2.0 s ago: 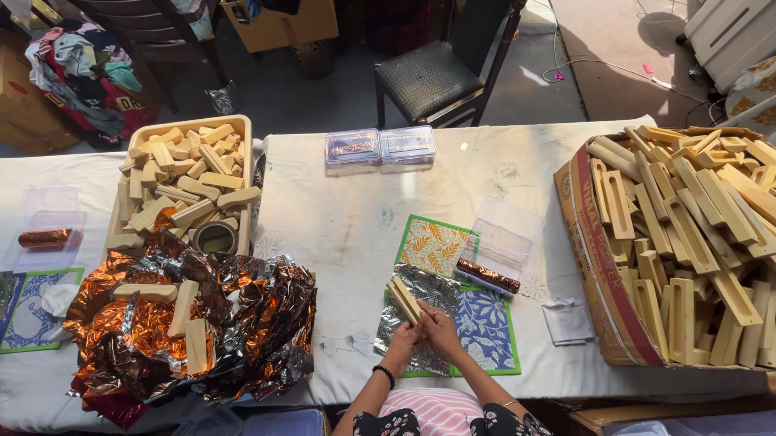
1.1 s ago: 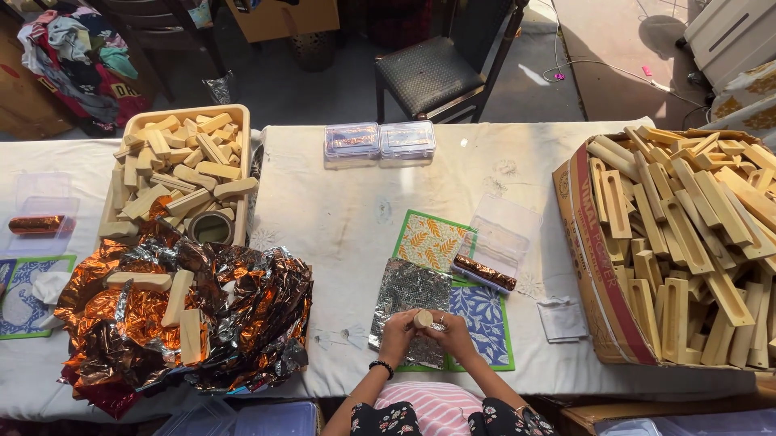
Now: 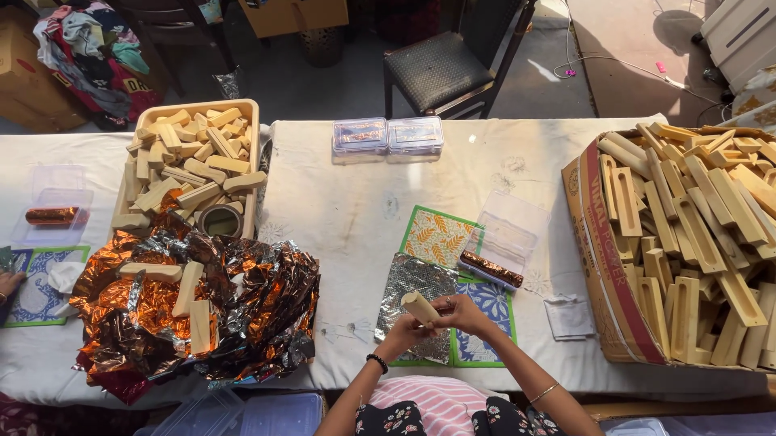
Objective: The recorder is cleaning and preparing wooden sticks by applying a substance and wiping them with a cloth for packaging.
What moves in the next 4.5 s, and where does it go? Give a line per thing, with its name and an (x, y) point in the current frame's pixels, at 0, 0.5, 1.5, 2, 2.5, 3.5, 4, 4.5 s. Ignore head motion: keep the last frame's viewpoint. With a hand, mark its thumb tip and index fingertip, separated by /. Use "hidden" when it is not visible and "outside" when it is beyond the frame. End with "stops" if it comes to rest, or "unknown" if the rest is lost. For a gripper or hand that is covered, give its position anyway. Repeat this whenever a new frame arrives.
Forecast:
copper and silver foil sheet: (417, 303) (416, 314) (415, 315) (412, 316) stops
left hand: (434, 337)/(439, 327) (402, 313)/(394, 288) (391, 309)/(399, 295) (388, 304)/(393, 290) (387, 306)/(390, 289) (386, 305)/(393, 295) (390, 315)/(396, 299) (390, 316)/(396, 307)
right hand: (431, 325)/(424, 311) (428, 319)/(427, 304) (446, 323)/(444, 304) (443, 322)/(444, 303) (438, 319)/(437, 300) (436, 319)/(431, 302) (435, 323)/(432, 305) (422, 363)/(416, 347)

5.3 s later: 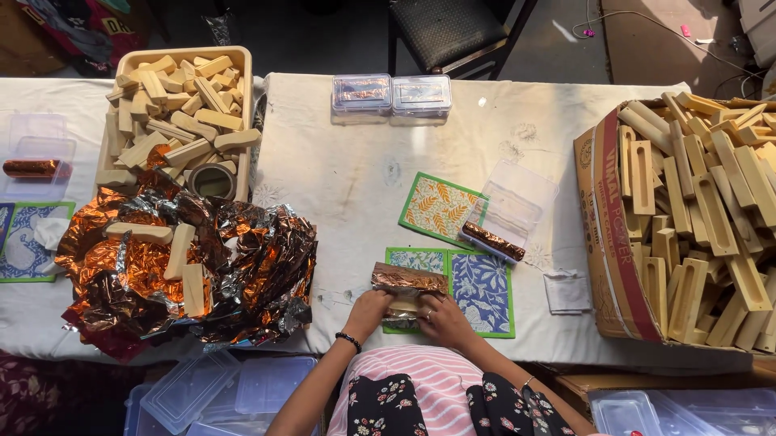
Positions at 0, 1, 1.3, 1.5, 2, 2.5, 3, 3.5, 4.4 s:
left hand: (386, 304)/(390, 300) (390, 310)/(383, 303) (386, 303)/(390, 293) (385, 301)/(388, 292) (390, 307)/(394, 302) (395, 308)/(404, 294) (397, 309)/(405, 300) (399, 316)/(404, 306) (398, 320)/(403, 307)
right hand: (420, 322)/(419, 316) (433, 310)/(435, 294) (434, 303)/(434, 295) (433, 302)/(436, 292) (433, 302)/(436, 291) (434, 300)/(436, 286) (429, 319)/(424, 301) (427, 308)/(428, 303) (426, 311)/(428, 308)

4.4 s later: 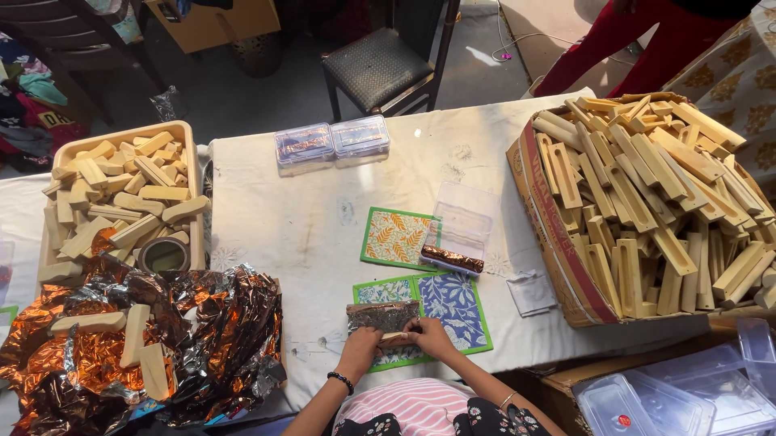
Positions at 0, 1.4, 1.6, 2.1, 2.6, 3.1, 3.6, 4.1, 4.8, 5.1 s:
copper and silver foil sheet: (384, 322) (386, 326) (385, 324) (387, 321) (385, 319) (379, 315) (382, 302) stops
left hand: (378, 352)/(381, 338) (386, 350)/(384, 339) (383, 349)/(381, 334) (383, 345)/(381, 326) (375, 347)/(381, 333) (369, 335)/(374, 325) (374, 335)/(376, 324) (373, 342)/(376, 326) (371, 330)/(374, 320) (373, 330)/(377, 322)
right hand: (403, 337)/(405, 333) (404, 350)/(396, 339) (400, 348)/(394, 331) (417, 347)/(402, 331) (407, 343)/(397, 328) (403, 338)/(393, 324) (400, 337)/(389, 319) (404, 336)/(392, 322) (397, 332)/(388, 315) (402, 332)/(389, 316)

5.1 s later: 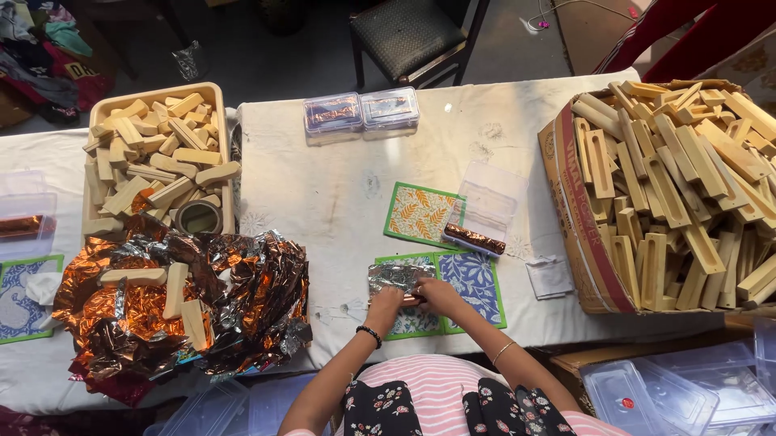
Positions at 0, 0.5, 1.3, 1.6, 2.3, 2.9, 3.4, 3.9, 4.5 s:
copper and silver foil sheet: (403, 282) (402, 283) (398, 275) (402, 268) (427, 245) (485, 218) stops
left hand: (394, 304)/(398, 297) (395, 304)/(400, 293) (387, 280)/(389, 278) (394, 274)/(396, 263) (407, 251)/(411, 242) (468, 219)/(472, 205) (454, 208)/(449, 192) (462, 229)/(464, 205) (452, 241)/(463, 213)
right hand: (423, 308)/(411, 293) (424, 298)/(416, 286) (413, 271)/(410, 269) (414, 268)/(413, 267) (447, 250)/(438, 235) (499, 229)/(498, 214) (508, 213)/(516, 198) (495, 252)/(491, 229) (492, 253)/(489, 232)

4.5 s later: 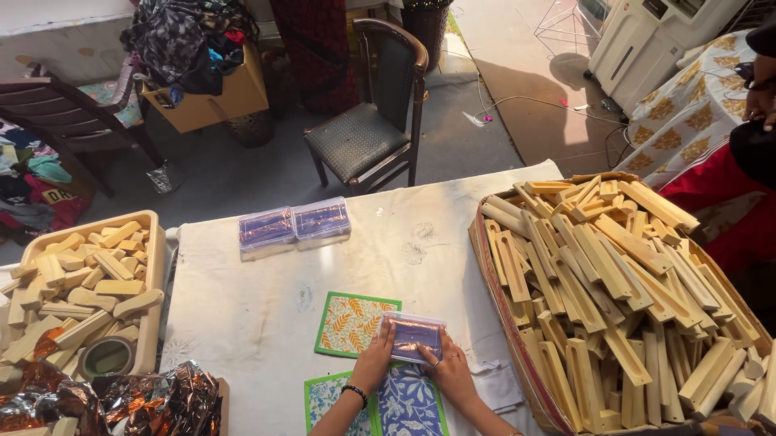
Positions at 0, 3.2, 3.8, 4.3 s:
clear hinged plastic box: (413, 338) (375, 203) stops
bunch of grooved wooden sticks: hidden (597, 288) (409, 384) (390, 351)
right hand: (424, 367)/(416, 344) (588, 299)/(597, 288) (574, 254)/(589, 246) (603, 272)/(621, 261)

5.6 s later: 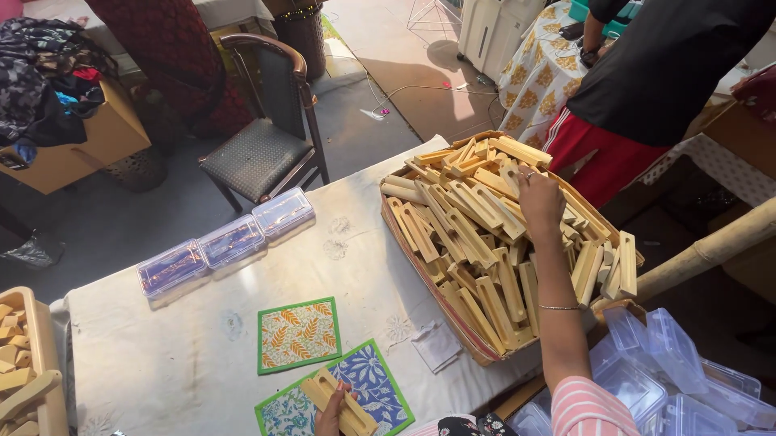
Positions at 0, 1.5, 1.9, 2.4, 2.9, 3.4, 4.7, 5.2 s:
bunch of grooved wooden sticks: (339, 405) (360, 391) (356, 403) (323, 396) (295, 398) (365, 351) (374, 355) (374, 355)
single grooved wooden stick: hidden hidden hidden hidden hidden hidden (327, 403) (305, 415)
small white cloth: (435, 345) (435, 345) (435, 345) (435, 345) (435, 345) (435, 345) (418, 355) outside
left hand: (341, 384)/(340, 382) (324, 386)/(352, 364) (345, 393)/(334, 378) (316, 400)/(302, 378) (271, 397)/(290, 382) (341, 382)/(330, 355) (337, 402)/(332, 382) (290, 419)/(299, 400)
right hand: (519, 172)/(522, 167) (405, 335)/(401, 325) (359, 387)/(351, 389) (329, 380)/(327, 379) (287, 413)/(290, 373) (369, 348)/(382, 325) (417, 361)/(419, 349) outside

